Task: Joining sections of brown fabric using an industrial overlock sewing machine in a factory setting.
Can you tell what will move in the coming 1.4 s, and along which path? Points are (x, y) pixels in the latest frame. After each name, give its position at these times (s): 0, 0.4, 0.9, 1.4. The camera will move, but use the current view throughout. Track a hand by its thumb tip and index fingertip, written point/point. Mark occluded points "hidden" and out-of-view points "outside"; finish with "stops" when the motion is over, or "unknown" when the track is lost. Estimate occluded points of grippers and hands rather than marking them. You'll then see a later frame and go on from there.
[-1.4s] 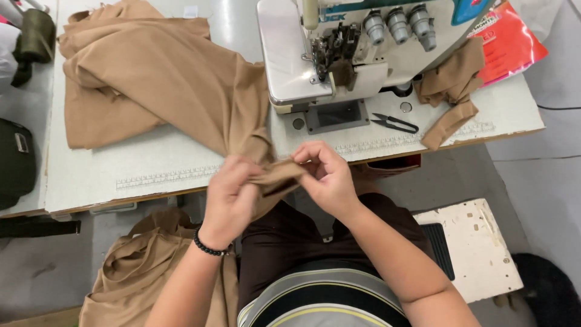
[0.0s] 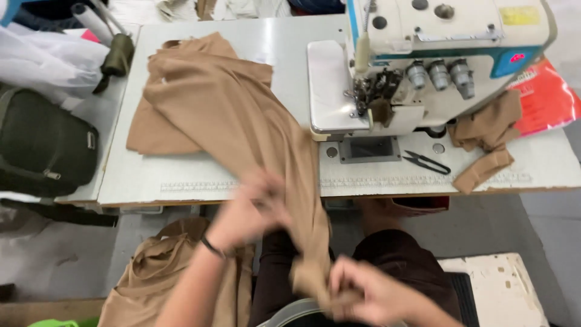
brown fabric garment piece: (271, 154) (292, 191) (288, 222) (289, 230)
left hand: (273, 196)/(270, 182) (264, 186)/(270, 184) (256, 218)/(263, 207) (281, 206)/(291, 209)
right hand: (331, 301)/(334, 287) (285, 293)/(269, 288) (296, 177)/(297, 175) (302, 226)/(304, 226)

